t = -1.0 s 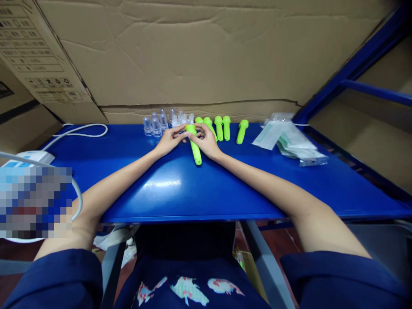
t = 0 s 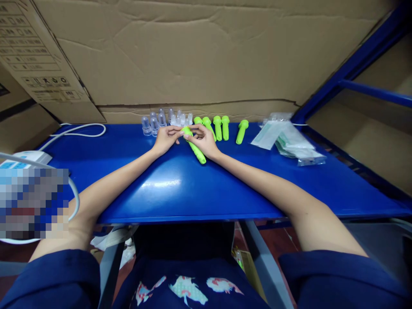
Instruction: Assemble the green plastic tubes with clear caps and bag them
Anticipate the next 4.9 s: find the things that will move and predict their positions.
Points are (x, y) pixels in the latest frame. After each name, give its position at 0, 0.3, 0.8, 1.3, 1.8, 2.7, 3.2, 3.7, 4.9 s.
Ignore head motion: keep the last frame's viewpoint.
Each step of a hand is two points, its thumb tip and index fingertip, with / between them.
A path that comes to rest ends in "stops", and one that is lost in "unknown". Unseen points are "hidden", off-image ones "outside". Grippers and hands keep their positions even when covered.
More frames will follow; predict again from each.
left hand: (186, 133)/(184, 131) (184, 133)/(184, 132) (185, 132)/(183, 130) (184, 131)/(184, 130) (184, 131)/(185, 132) (187, 130)/(190, 128) (190, 134)/(192, 126) stops
right hand: (183, 137)/(187, 129) (184, 137)/(186, 130) (184, 136)/(186, 129) (184, 136)/(186, 129) (184, 136)/(186, 129) (185, 133)/(189, 125) (186, 132)/(189, 121) (186, 133)/(188, 124) (193, 127)/(194, 124)

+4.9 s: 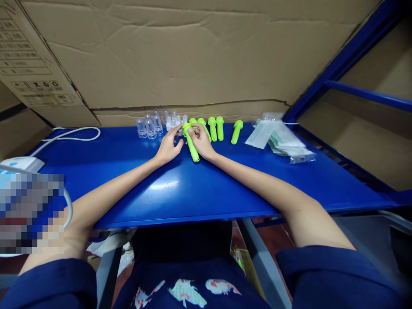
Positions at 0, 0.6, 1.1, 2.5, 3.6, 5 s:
green plastic tube: (192, 144) (192, 145) (192, 145) (186, 144) (179, 143) (178, 144)
left hand: (181, 140)/(185, 126) (181, 142)/(187, 129) (180, 143)/(187, 129) (187, 137)/(188, 125) (186, 146)/(188, 126) (185, 147)/(186, 130)
right hand: (188, 129)/(189, 125) (182, 133)/(189, 126) (182, 132)/(190, 128) (189, 127)/(190, 128) (190, 126)/(187, 134) (188, 129)/(188, 134)

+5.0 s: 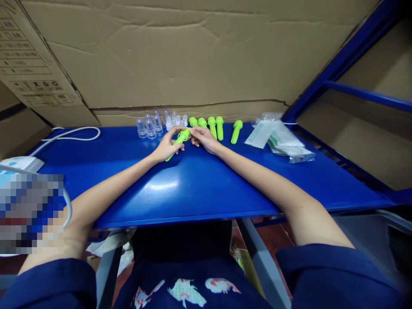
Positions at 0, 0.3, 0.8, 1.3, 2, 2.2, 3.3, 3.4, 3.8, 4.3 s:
green plastic tube: (178, 144) (175, 149) (171, 151) stops
left hand: (185, 147)/(186, 130) (185, 148)/(184, 134) (185, 143)/(176, 133) (184, 144)/(178, 133) (183, 145)/(179, 135) (183, 144)/(179, 135) (184, 143)/(174, 134) stops
right hand: (188, 129)/(188, 134) (185, 133)/(187, 138) (182, 135)/(188, 135) (180, 141)/(184, 137) (182, 140)/(183, 138) (183, 140)/(184, 138) (183, 144)/(182, 139) (183, 145)/(181, 140) (182, 144)/(181, 137) (183, 143)/(178, 137)

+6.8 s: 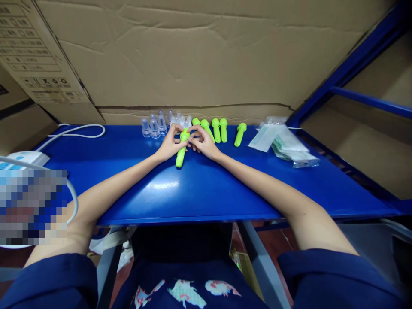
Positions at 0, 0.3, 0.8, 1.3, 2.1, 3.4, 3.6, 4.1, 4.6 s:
green plastic tube: (182, 149) (183, 148) (182, 149) (183, 149) (185, 142) (183, 147) (186, 147) (198, 151) (201, 152)
left hand: (191, 142)/(183, 131) (192, 143)/(184, 132) (191, 144)/(184, 133) (192, 144)/(183, 135) (191, 143)/(186, 132) (190, 140)/(188, 134) (189, 139)/(189, 133) (186, 143)/(189, 138) (186, 145)/(192, 137)
right hand: (185, 138)/(188, 133) (186, 136)/(191, 132) (186, 134)/(189, 133) (187, 134)/(189, 134) (190, 129)/(191, 129) (184, 136)/(186, 135) (186, 132)/(188, 133) (190, 131)/(188, 133) (190, 129)/(190, 135)

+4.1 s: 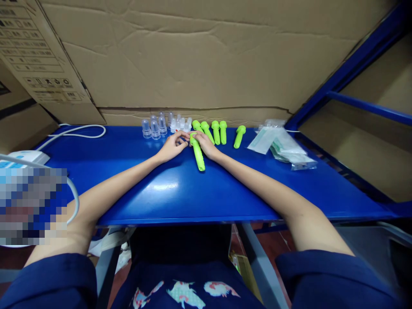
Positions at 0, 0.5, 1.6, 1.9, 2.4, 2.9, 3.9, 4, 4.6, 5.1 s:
green plastic tube: (198, 152) (200, 153) (201, 154) (200, 153) (196, 153) (197, 154) (197, 154) (197, 155) (211, 132) (243, 133)
clear plastic cap: hidden hidden (182, 136) (185, 138) (180, 133) (179, 134) (182, 135) (182, 135) (210, 106) (247, 116)
left hand: (186, 144)/(189, 139) (186, 146)/(192, 138) (185, 141)/(183, 133) (187, 142)/(184, 138) (179, 128)/(174, 123) (180, 131)/(178, 126) (183, 134)/(184, 128) (183, 134)/(183, 127) (183, 135)/(184, 131) (183, 136)/(186, 135)
right hand: (190, 133)/(188, 135) (190, 131)/(190, 136) (188, 138)/(186, 137) (187, 135)/(187, 136) (184, 147)/(184, 135) (185, 150)/(183, 136) (185, 150)/(182, 131) (185, 149)/(181, 131) (204, 121)/(209, 105) (240, 122)/(248, 113)

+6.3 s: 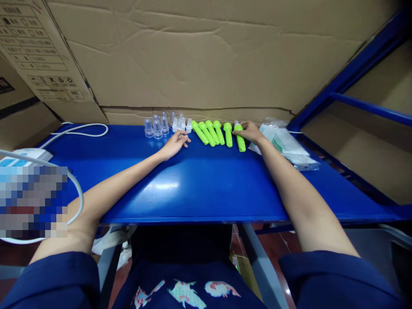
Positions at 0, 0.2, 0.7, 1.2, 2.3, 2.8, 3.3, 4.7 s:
green plastic tube: (240, 137) (242, 139) (244, 139) (249, 139) stops
green plastic tube: (229, 135) (229, 135) (229, 135) (225, 134) (225, 135) (225, 134) (227, 135) (196, 141)
clear plastic cap: hidden hidden hidden (180, 130) (190, 137) (191, 142) (187, 136) (177, 130)
left hand: (187, 137)/(189, 135) (187, 137)/(190, 136) (187, 138)/(189, 136) (182, 137)/(184, 129) (187, 145)/(184, 126) (193, 149)/(192, 134) (192, 141)/(188, 130) (185, 131)/(172, 124)
right hand: (232, 133)/(238, 125) (232, 136)/(237, 128) (234, 135)/(238, 128) (224, 128)/(227, 126) (224, 130)/(225, 127) (224, 131)/(225, 126) (224, 129)/(225, 127) (194, 143)/(189, 137)

